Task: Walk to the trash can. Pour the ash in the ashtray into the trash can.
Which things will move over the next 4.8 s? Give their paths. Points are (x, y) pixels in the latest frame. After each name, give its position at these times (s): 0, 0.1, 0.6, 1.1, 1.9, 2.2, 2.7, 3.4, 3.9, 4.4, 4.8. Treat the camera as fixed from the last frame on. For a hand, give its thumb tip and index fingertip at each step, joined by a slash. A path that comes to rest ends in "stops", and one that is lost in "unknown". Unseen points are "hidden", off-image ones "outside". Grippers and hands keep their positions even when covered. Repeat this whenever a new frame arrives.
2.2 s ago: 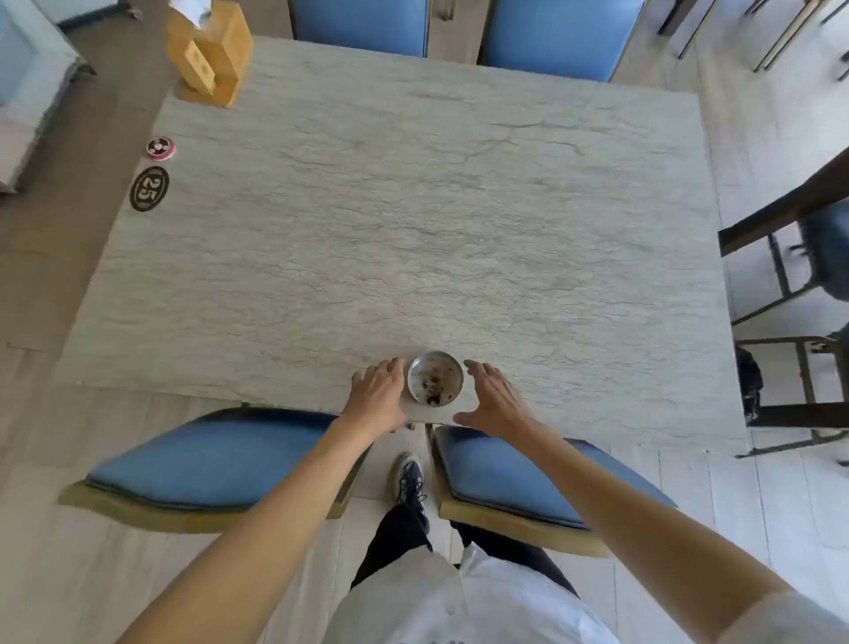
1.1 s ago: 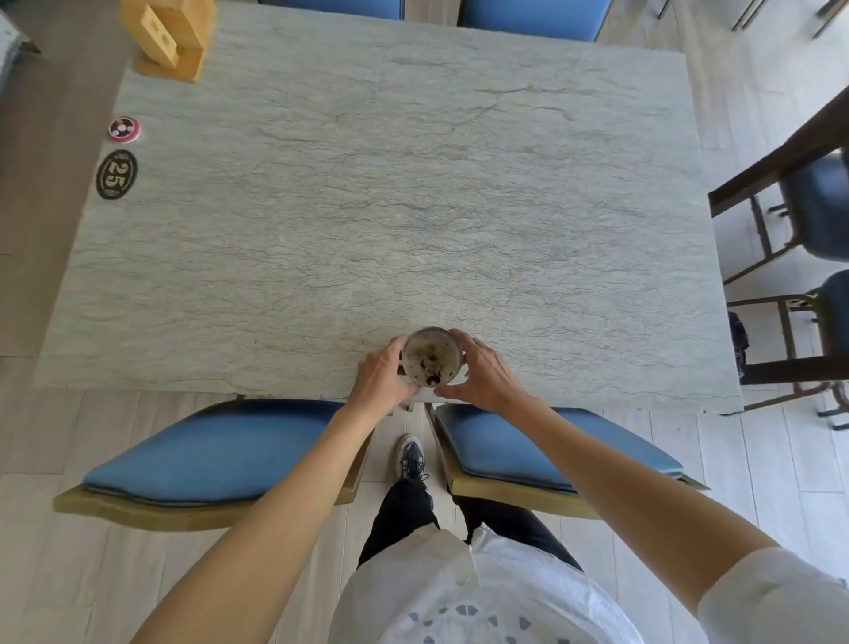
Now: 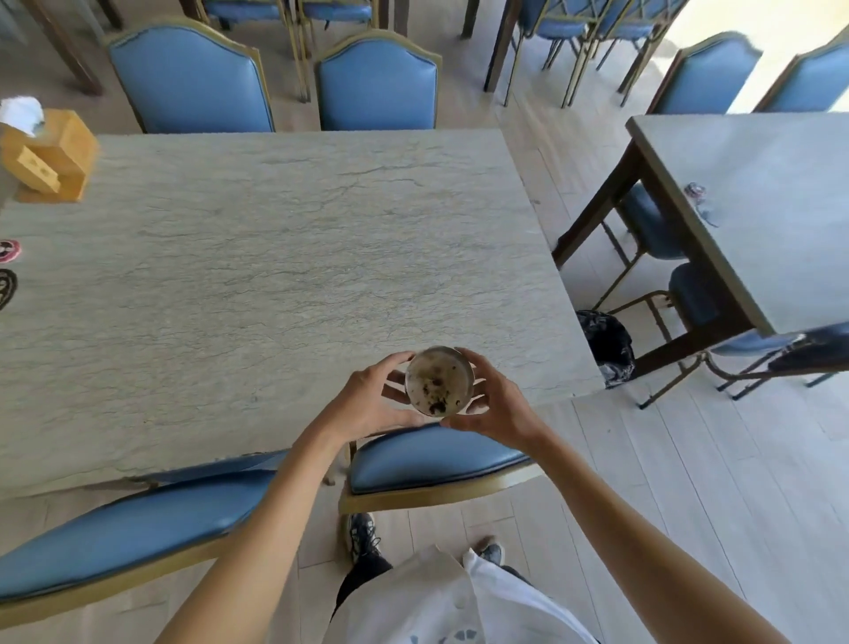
round metal ashtray: (439, 381) (477, 381) (643, 401) (687, 363) (709, 295) (716, 288) (662, 302) (603, 338) (597, 333) stops
left hand: (431, 425)/(416, 355) (472, 421)/(453, 354) (642, 436)/(618, 376) (682, 390)/(664, 342) (717, 316)/(689, 281) (729, 305)/(698, 285) (648, 304)/(638, 305) (594, 340)/(589, 337) (587, 339)/(579, 332) (583, 335)/(579, 326) (583, 334)/(583, 325)
right hand: (445, 425)/(456, 352) (482, 423)/(493, 350) (649, 439)/(656, 371) (688, 397)/(696, 337) (732, 292)/(708, 299) (730, 282)/(713, 294) (679, 297)/(666, 303) (616, 333)/(607, 332) (611, 329)/(603, 327) stops

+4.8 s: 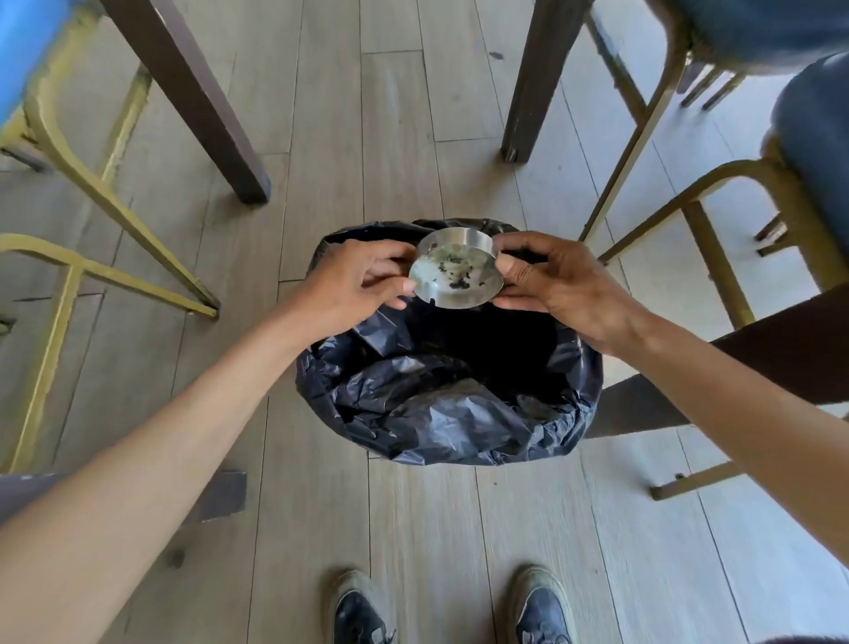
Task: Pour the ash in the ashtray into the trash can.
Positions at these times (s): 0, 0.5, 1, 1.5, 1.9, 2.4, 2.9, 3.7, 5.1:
round metal ashtray: (456, 268) (448, 287) (449, 300) (453, 297) (436, 310) (440, 313) (440, 303) (457, 323) (480, 315)
left hand: (411, 288)/(423, 257) (401, 302)/(415, 274) (403, 313)/(407, 278) (403, 315)/(412, 283) (395, 320)/(407, 290) (404, 333)/(408, 301) (407, 335)/(405, 296) (416, 332)/(430, 301) (393, 337)/(403, 296)
right hand: (501, 263)/(488, 249) (492, 286)/(477, 270) (494, 305)/(482, 281) (500, 293)/(486, 275) (482, 312)/(474, 285) (485, 322)/(454, 318) (478, 312)/(492, 278) (445, 327)/(448, 318) (462, 317)/(493, 308)

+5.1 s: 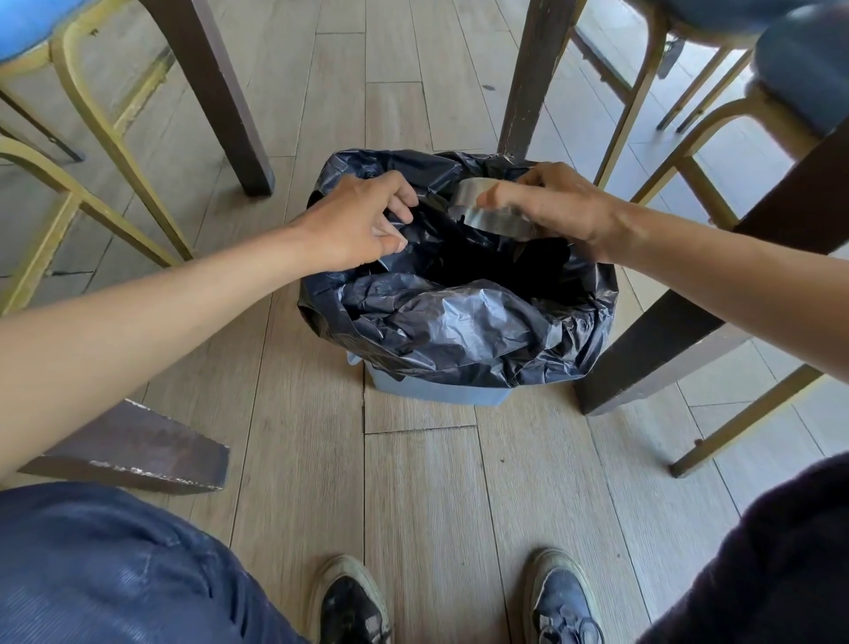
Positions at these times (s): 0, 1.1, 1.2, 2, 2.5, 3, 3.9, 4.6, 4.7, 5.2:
round metal ashtray: (494, 210) (474, 218) (474, 220) (484, 221) (486, 217) (481, 218) (490, 216) (485, 225) (487, 226) (483, 213)
left hand: (402, 247)/(413, 205) (430, 214)/(441, 188) (430, 225)/(442, 192) (406, 228)/(427, 202) (432, 229)/(431, 195) (417, 236)/(452, 204) (416, 238)/(403, 212) (416, 244)/(410, 228) (416, 238)/(412, 229) (421, 224)/(433, 198)
right hand: (476, 204)/(505, 209) (480, 183)/(466, 214) (471, 199)/(465, 217) (470, 210)/(492, 221) (499, 176)/(482, 220) (491, 172)/(472, 219) (486, 190)/(484, 212) (471, 222)/(494, 228) (471, 217)/(494, 228) (478, 183)/(476, 205)

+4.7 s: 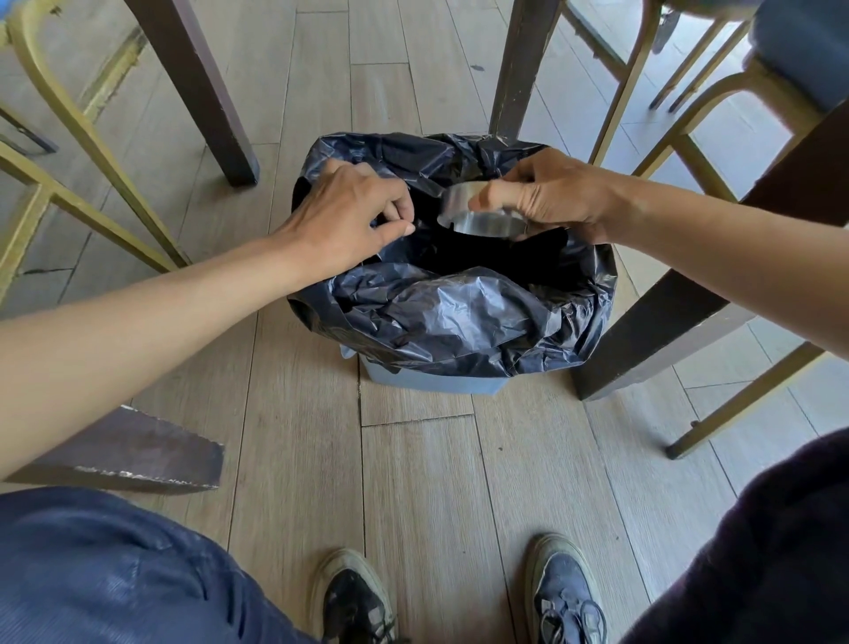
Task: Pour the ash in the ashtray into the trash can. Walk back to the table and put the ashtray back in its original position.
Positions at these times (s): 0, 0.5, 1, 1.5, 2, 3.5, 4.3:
round metal ashtray: (482, 211) (477, 197) (479, 206) (465, 190) (451, 195) hidden hidden
left hand: (408, 225)/(403, 216) (413, 210)/(424, 183) (405, 225)/(420, 168) (444, 257)/(438, 151) (447, 250)/(432, 169) unknown
right hand: (465, 202)/(489, 213) (471, 166)/(469, 189) (470, 181)/(471, 201) (480, 134)/(457, 194) (483, 257)/(450, 202) unknown

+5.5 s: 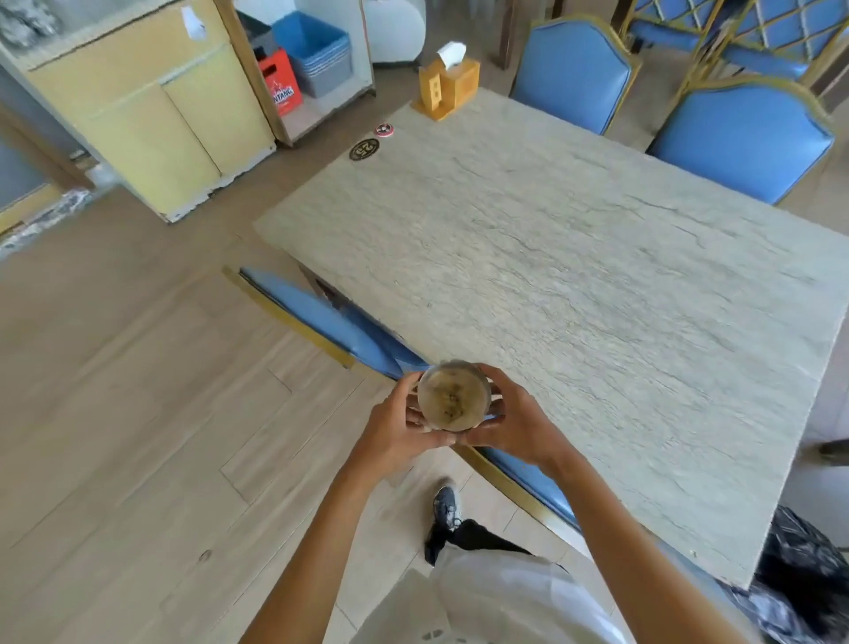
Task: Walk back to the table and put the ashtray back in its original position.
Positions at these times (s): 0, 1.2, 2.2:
round metal ashtray: (454, 396) (472, 258) (545, 239)
left hand: (460, 438)/(434, 374) (454, 273)/(463, 239) (533, 253)/(536, 225)
right hand: (456, 441)/(467, 369) (458, 284)/(498, 259) (535, 259)/(563, 239)

